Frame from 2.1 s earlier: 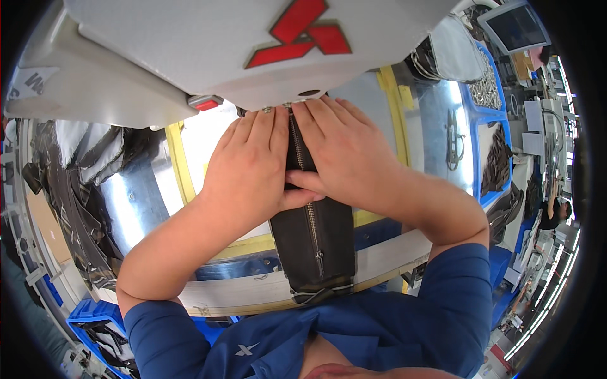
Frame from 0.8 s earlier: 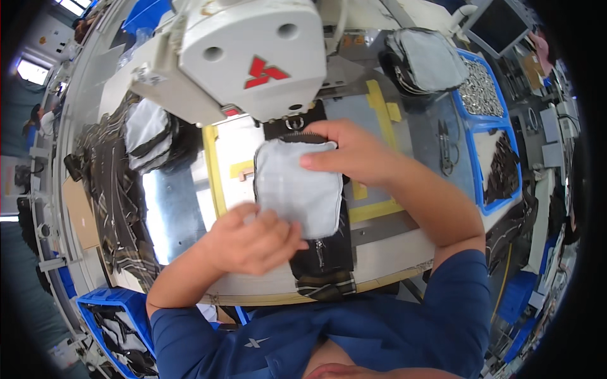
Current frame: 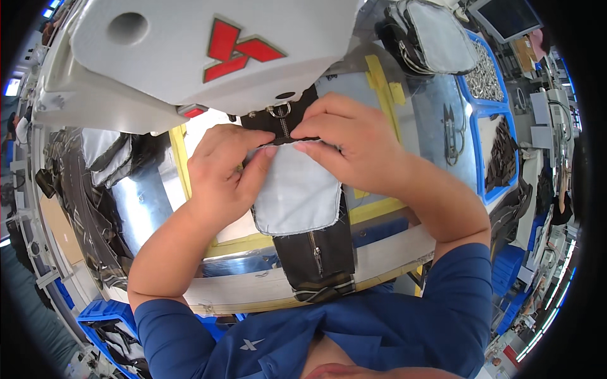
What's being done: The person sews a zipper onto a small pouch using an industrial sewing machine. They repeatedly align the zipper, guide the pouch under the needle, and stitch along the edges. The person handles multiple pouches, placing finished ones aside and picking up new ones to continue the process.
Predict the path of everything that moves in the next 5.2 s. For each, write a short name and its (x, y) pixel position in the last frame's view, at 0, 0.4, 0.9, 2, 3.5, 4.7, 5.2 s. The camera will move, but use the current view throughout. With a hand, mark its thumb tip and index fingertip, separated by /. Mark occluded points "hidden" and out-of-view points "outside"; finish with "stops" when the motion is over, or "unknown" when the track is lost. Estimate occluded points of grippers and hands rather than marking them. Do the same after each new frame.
long black zipper panel with plaid backing: (313, 242) (313, 242) (313, 242) (313, 242) (307, 210) (314, 205) (311, 204)
small black pouch with pale lining: (297, 188) (300, 195) (300, 198) (293, 186) (273, 156) (285, 149) (285, 152)
left hand: (267, 149)/(266, 136) (272, 159)/(276, 147) (274, 161)/(277, 150) (265, 140)/(256, 141) (243, 109)/(240, 92) (252, 112)/(245, 91) (239, 121)/(234, 104)
right hand: (302, 147)/(299, 136) (302, 157)/(297, 147) (302, 155)/(300, 148) (294, 127)/(299, 124) (287, 97)/(299, 93) (299, 94)/(312, 93) (295, 92)/(307, 89)

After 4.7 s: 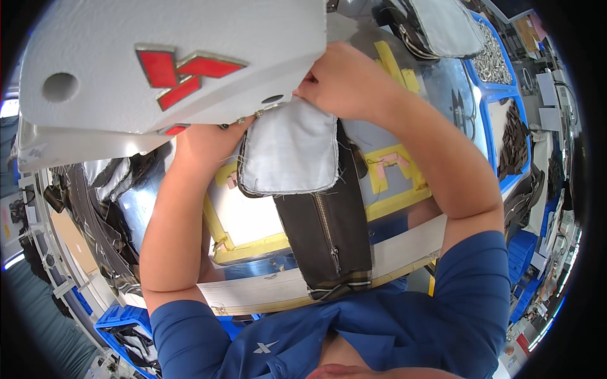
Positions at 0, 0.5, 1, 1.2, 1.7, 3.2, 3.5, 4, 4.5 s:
long black zipper panel with plaid backing: (321, 207) (316, 206) (316, 207) (315, 209) (299, 212) (302, 208) (312, 206) (318, 210) (362, 290)
small black pouch with pale lining: (289, 147) (290, 149) (303, 151) (308, 152) (302, 155) (299, 146) (306, 145) (306, 141) (288, 129)
left hand: (252, 112)/(242, 90) (239, 122)/(232, 104) (275, 191)/(294, 138) (285, 191)/(302, 129) (270, 188)/(287, 133) (269, 191)/(303, 145) (276, 191)/(312, 142) (279, 190)/(300, 133) (245, 158)/(234, 156)
right hand: (299, 89)/(313, 87) (295, 87)/(308, 83) (299, 87)/(314, 83) (300, 86)/(314, 82) (293, 84)/(301, 84) (302, 85)/(307, 81) (309, 83)/(319, 80) (306, 90)/(315, 85) (346, 127)/(351, 104)

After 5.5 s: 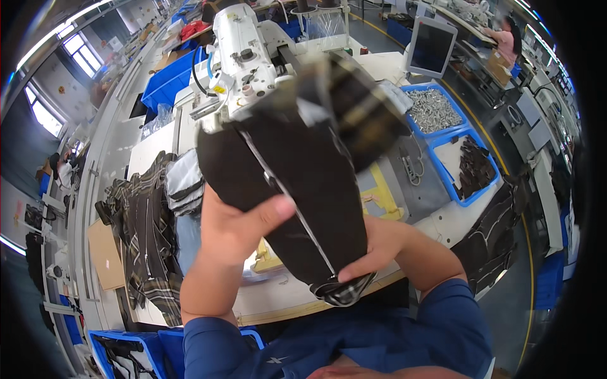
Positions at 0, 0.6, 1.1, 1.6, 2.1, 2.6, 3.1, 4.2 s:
long black zipper panel with plaid backing: (289, 199) (285, 193) (303, 207) (305, 210) (317, 205) (310, 196) (309, 206) (295, 213)
small black pouch with pale lining: (341, 291) (327, 291) (317, 281) (319, 268) (325, 268) (326, 261) (329, 270) (323, 261)
left hand: (293, 201)/(281, 159) (272, 169)/(273, 155) (301, 192)/(301, 178) (308, 206)/(305, 189) (310, 226)/(316, 208) (299, 232)/(313, 219) (302, 240)/(313, 232) (306, 237)/(308, 245)
right hand: (342, 274)/(312, 243) (326, 285)/(312, 265) (303, 179)/(299, 171) (317, 204)/(303, 181) (319, 205)/(314, 183) (304, 199)/(305, 184) (313, 219)/(303, 188) (323, 219)/(315, 212)

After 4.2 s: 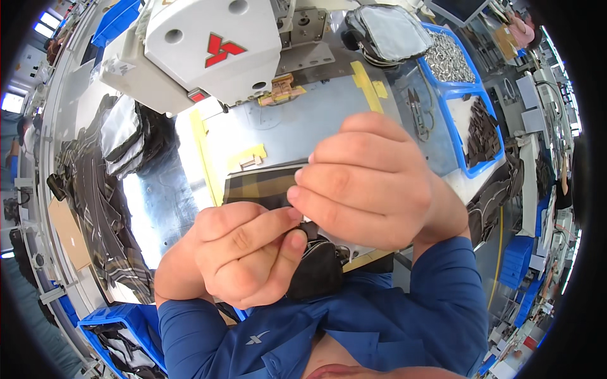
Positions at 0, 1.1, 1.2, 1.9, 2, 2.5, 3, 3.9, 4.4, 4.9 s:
long black zipper panel with plaid backing: (270, 188) (272, 192) (272, 192) (285, 201) (285, 202) (287, 216) (284, 196) (291, 181) (300, 175) (303, 167)
small black pouch with pale lining: (317, 270) (298, 275) (298, 275) (299, 276) (297, 277) (300, 273) (299, 273) (310, 282) (321, 278) (321, 267)
left hand: (288, 224)/(292, 240) (245, 235)/(238, 223) (246, 235)/(244, 223) (264, 227)/(261, 225) (273, 230)/(270, 227) (256, 197)/(280, 179) (282, 164)/(276, 148) (280, 118)/(280, 117) (298, 169)/(278, 114) (307, 181)/(286, 116)
right hand: (316, 200)/(305, 192) (309, 221)/(307, 222) (308, 222)/(306, 223) (308, 224)/(307, 229) (309, 225)/(308, 230) (302, 203)/(298, 186) (297, 163)/(295, 147) (291, 116)/(289, 116) (298, 114)/(314, 114) (303, 112)/(307, 94)

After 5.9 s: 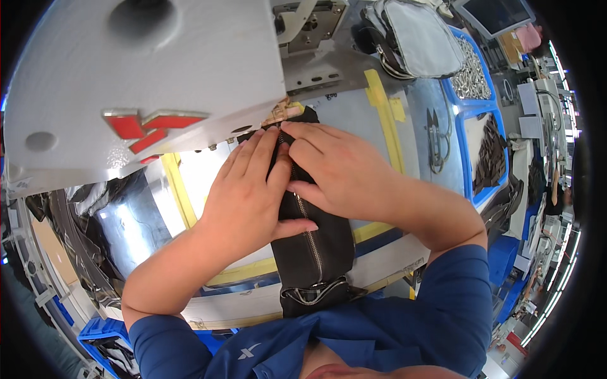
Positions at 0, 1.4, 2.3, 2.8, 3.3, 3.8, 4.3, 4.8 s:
small dark fabric tab: hidden hidden (295, 124) (286, 134) (290, 134) (286, 136) stops
left hand: (304, 223)/(287, 146) (291, 215)/(280, 141) (306, 223)/(294, 180) (308, 225)/(297, 181) (309, 226)/(302, 183) (308, 227)/(302, 184) (306, 218)/(296, 172) (294, 203)/(280, 153)
right hand: (298, 185)/(293, 150) (481, 107)/(485, 109) (315, 149)/(302, 122) (303, 150)/(293, 129) (299, 125)/(296, 116) (303, 147)/(292, 135) (299, 150)/(291, 136) (302, 153)/(295, 142)

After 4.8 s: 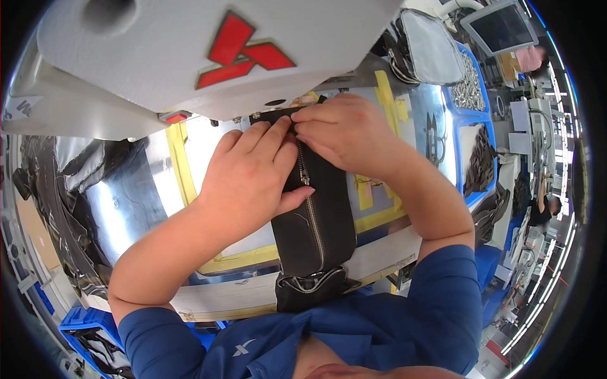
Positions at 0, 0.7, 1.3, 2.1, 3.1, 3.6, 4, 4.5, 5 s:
long black zipper panel with plaid backing: (308, 191) (288, 193) (286, 193) (283, 194) (306, 188) stops
small black pouch with pale lining: (311, 289) (301, 294) (297, 291) (304, 291) (311, 291) (310, 292) (309, 291) stops
small dark fabric tab: (293, 123) (270, 119) (266, 120) (261, 121) (296, 126) (296, 122) (292, 123) (297, 113) (297, 114)
left hand: (297, 190)/(288, 139) (275, 183)/(262, 135) (276, 188)/(259, 138) (270, 185)/(259, 130) (291, 200)/(293, 147) (294, 200)/(297, 140) (294, 202)/(291, 135) (295, 203)/(291, 131) (292, 197)/(291, 132)
right hand: (309, 142)/(303, 130) (288, 144)/(283, 127) (286, 146)/(281, 127) (284, 153)/(273, 127) (462, 88)/(465, 87) (314, 121)/(301, 114) (307, 130)/(307, 122) (304, 115)/(306, 111) (310, 133)/(304, 116)

